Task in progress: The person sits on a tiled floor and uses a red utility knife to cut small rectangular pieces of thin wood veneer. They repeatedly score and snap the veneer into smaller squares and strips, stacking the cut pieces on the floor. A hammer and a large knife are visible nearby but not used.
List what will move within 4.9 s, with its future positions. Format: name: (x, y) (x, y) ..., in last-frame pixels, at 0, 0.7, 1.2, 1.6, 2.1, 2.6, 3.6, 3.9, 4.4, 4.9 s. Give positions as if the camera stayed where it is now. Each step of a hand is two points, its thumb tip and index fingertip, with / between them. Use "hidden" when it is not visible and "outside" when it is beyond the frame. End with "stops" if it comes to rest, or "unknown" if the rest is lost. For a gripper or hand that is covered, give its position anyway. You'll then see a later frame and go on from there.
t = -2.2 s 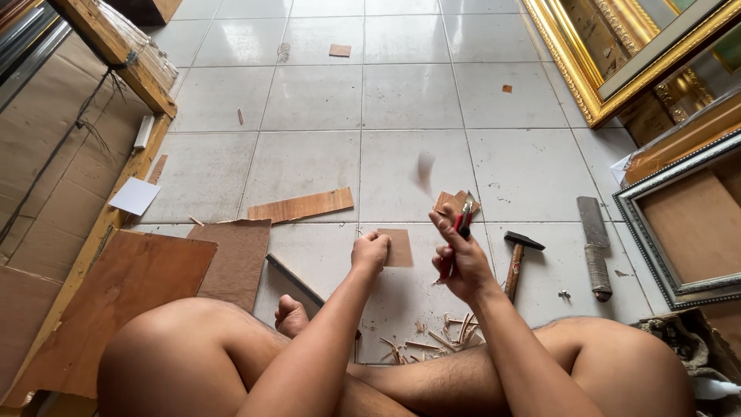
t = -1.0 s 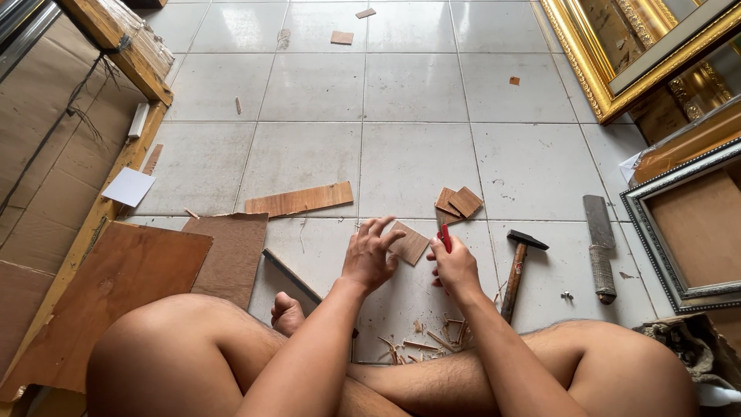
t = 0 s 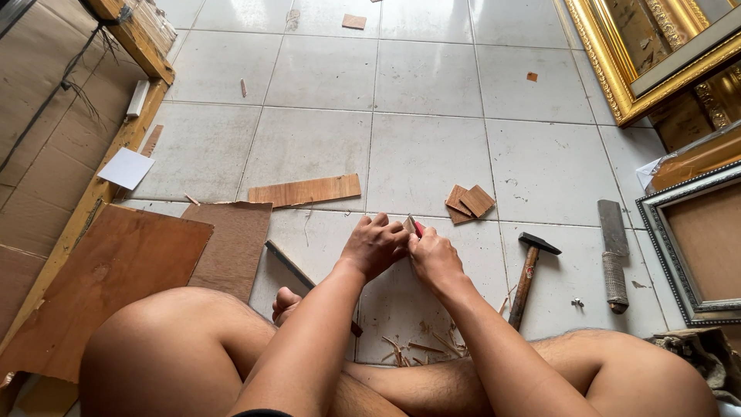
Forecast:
red utility knife: (417, 228) (431, 243) (526, 223) (459, 231) (461, 208) (448, 224) (452, 235) (437, 237) (415, 241) (412, 240)
larger veneer square: (408, 228) (415, 235) (456, 201) stops
long light veneer strip: (304, 191) (304, 191) (304, 191) (327, 201) (425, 192) (423, 193) (375, 228) (375, 244) stops
left hand: (406, 249)/(401, 241) (408, 248)/(403, 241) (375, 220)/(379, 205) (333, 202)/(328, 196) (414, 193)/(420, 180) (414, 192)/(417, 167) (390, 224)/(400, 212) (399, 257)/(397, 232) (397, 252)/(390, 235) (395, 253)/(388, 235)
right hand: (412, 236)/(424, 244) (416, 257)/(428, 239) (496, 212)/(508, 222) (431, 229)/(437, 233) (448, 206)/(448, 227) (436, 223)/(440, 245) (447, 239)/(439, 252) (428, 248)/(431, 254) (410, 249)/(420, 257) (406, 252)/(415, 260)

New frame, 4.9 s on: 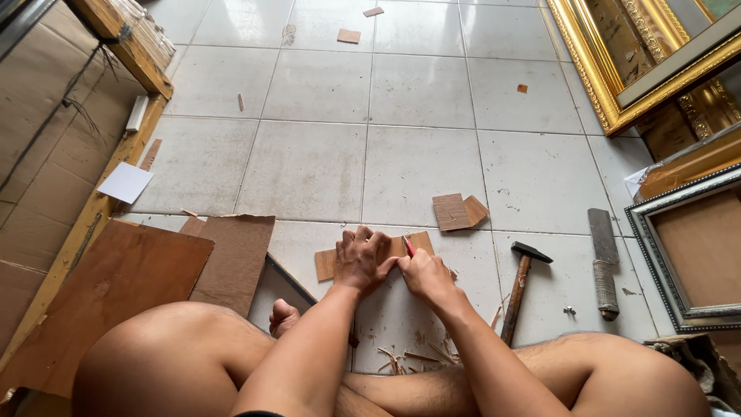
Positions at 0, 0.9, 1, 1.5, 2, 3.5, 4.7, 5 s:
red utility knife: (409, 248) (450, 248) (454, 248) (475, 236) (501, 244) (453, 267) (480, 239) (477, 231)
long light veneer strip: (374, 256) (387, 269) (391, 267) (374, 262) (398, 252) (405, 261) (398, 273) (396, 277)
small veneer square: hidden hidden hidden (450, 232) (458, 215) (458, 215) hidden hidden
left hand: (393, 261)/(386, 244) (414, 255)/(409, 255) (417, 250)/(411, 251) (416, 232)/(409, 235) (417, 221)/(426, 208) (408, 266)/(400, 233) (426, 221)/(418, 210) (428, 236)/(433, 225)
right hand: (403, 261)/(412, 268) (434, 261)/(441, 251) (439, 257)/(446, 249) (450, 231)/(457, 238) (480, 232)/(483, 237) (439, 274)/(445, 282) (458, 223)/(462, 226) (445, 224)/(455, 224)

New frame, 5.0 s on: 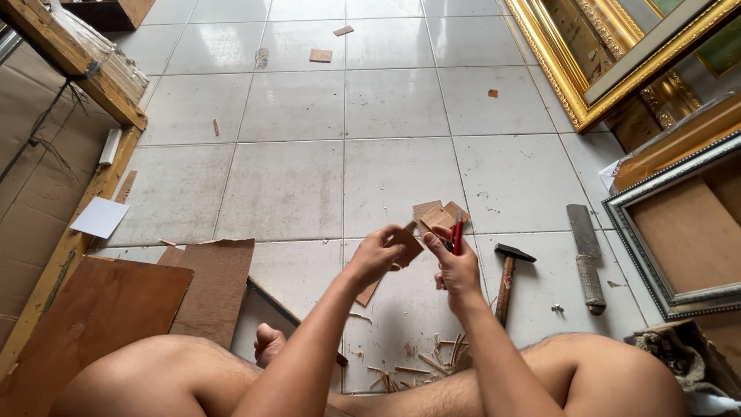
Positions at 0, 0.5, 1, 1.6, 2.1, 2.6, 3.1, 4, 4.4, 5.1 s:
red utility knife: (456, 237) (444, 246) (448, 239) (451, 240) (462, 239) (429, 257) (417, 272) (420, 263) (411, 260) (409, 259)
long light veneer strip: (367, 291) (367, 291) (367, 291) (367, 291) (373, 277) (384, 266) (384, 266) (388, 265) (388, 262) (385, 258)
orange-brown veneer square: (405, 244) (411, 264) (407, 250) (388, 246) (438, 212) (477, 206) stops
left hand: (408, 247)/(412, 235) (416, 260)/(420, 257) (414, 235)/(406, 254) (380, 244)/(383, 245) (386, 247)/(367, 240) (380, 279)/(377, 250) (372, 270)/(383, 248) (385, 274)/(384, 258) (390, 275)/(387, 259) (393, 269)/(384, 260)
right hand: (424, 234)/(435, 232) (418, 248)/(424, 250) (420, 238)/(427, 241) (422, 238)/(437, 219) (441, 225)/(445, 227) (416, 257)/(424, 269) (411, 279)/(425, 288) (416, 268)/(424, 277) (400, 268)/(415, 275) (403, 272)/(416, 279)

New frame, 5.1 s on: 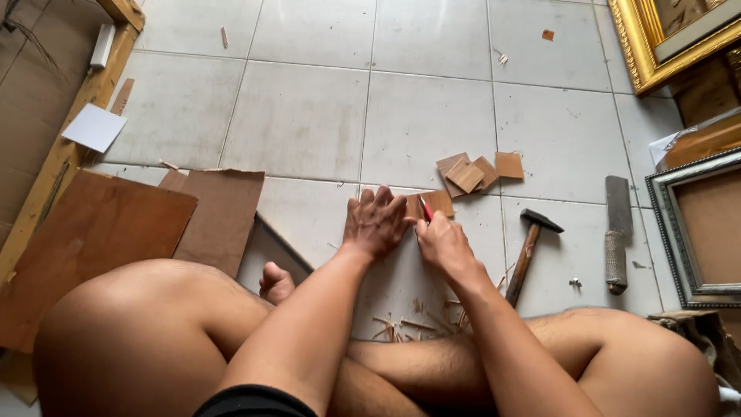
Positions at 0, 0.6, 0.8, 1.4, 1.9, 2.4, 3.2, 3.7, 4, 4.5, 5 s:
red utility knife: (427, 211) (466, 225) (454, 229) (478, 208) (508, 189) (432, 226) (429, 225) (343, 230) (303, 195) (228, 189) (192, 202)
long light veneer strip: (415, 207) (420, 237) (422, 238) (408, 207) hidden hidden hidden hidden hidden hidden hidden
small veneer square: hidden hidden hidden (440, 210) (473, 171) stops
narrow wooden stick: (298, 256) (298, 256) (298, 256) (298, 256) (298, 256) (298, 256) (298, 256) (278, 225) (237, 205) (171, 156) (146, 161)
long dull brown plywood sheet: (220, 220) (220, 220) (220, 220) (220, 220) (220, 220) (220, 220) (220, 220) (190, 224) (177, 223) (184, 225) (137, 204)
left hand: (409, 218)/(400, 209) (407, 237)/(403, 228) (413, 233)/(418, 225) (406, 195)/(413, 187) (418, 176)/(421, 189) (410, 170)/(448, 197) (387, 143)/(416, 161) (225, 194)/(201, 151) (228, 195)/(171, 138) (180, 179)/(159, 153) (114, 144)/(109, 135)
right hand: (420, 223)/(431, 232) (441, 238)/(457, 208) (436, 242)/(440, 232) (449, 204)/(451, 206) (489, 179)/(490, 187) (421, 196)/(417, 199) (401, 222)/(405, 226) (324, 254)/(330, 246) (272, 203)/(282, 205) (204, 205)/(214, 204) (173, 233)/(186, 224)

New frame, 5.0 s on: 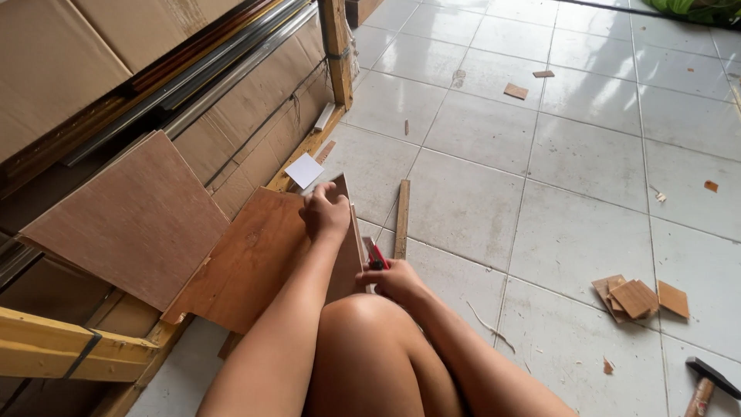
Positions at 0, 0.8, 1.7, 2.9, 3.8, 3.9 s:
red utility knife: (376, 258) (452, 211) (409, 240) (620, 343) (671, 315) (643, 302)
long dull brown plywood sheet: (346, 249) (399, 216) (344, 256) stops
notched reddish plywood sheet: (249, 262) (265, 253) (277, 225) (497, 280) (535, 241) (533, 249)
left hand: (339, 198)/(334, 189) (300, 280)/(298, 262) (198, 190)/(217, 174) (395, 265)/(390, 239) (560, 226)/(561, 215) (569, 192)/(569, 190)
right hand: (355, 279)/(363, 274) (433, 211)/(438, 215) (386, 231)/(396, 236) (594, 338)/(601, 328) (642, 297)/(648, 295) (615, 289)/(621, 291)

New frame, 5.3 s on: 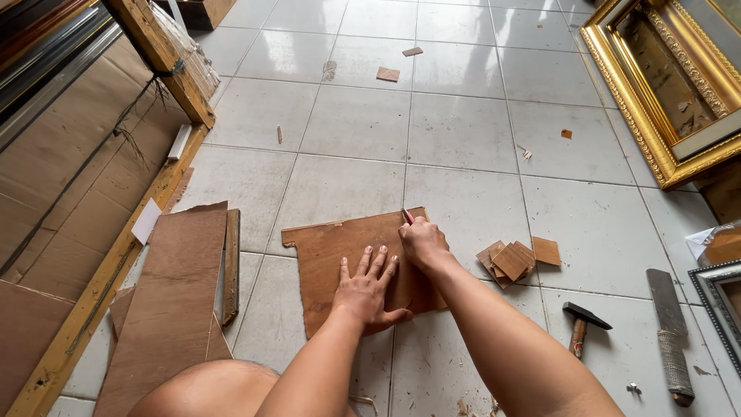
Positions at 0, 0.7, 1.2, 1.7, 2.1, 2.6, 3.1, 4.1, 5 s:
red utility knife: (409, 219) (412, 230) (424, 266) (437, 324) (473, 350) (506, 374) (506, 374) (506, 374) (430, 252)
notched reddish plywood sheet: (365, 269) (365, 269) (365, 269) (365, 269) (369, 280) (388, 267) (430, 253) (354, 259) (374, 269)
left hand: (408, 315)/(396, 258) (409, 313)/(396, 258) (409, 313)/(397, 260) (404, 312)/(392, 259) (404, 323)/(394, 267) (335, 242)/(299, 263) (410, 252)/(377, 254) (339, 257)/(305, 265) (400, 322)/(396, 270)
right hand: (407, 225)/(416, 231) (409, 239)/(418, 243) (421, 276)/(430, 280) (434, 333)/(443, 338) (468, 347)/(482, 358) (465, 278)/(462, 282) (505, 267)/(481, 278) (496, 310)/(502, 292) (421, 259)/(422, 274)

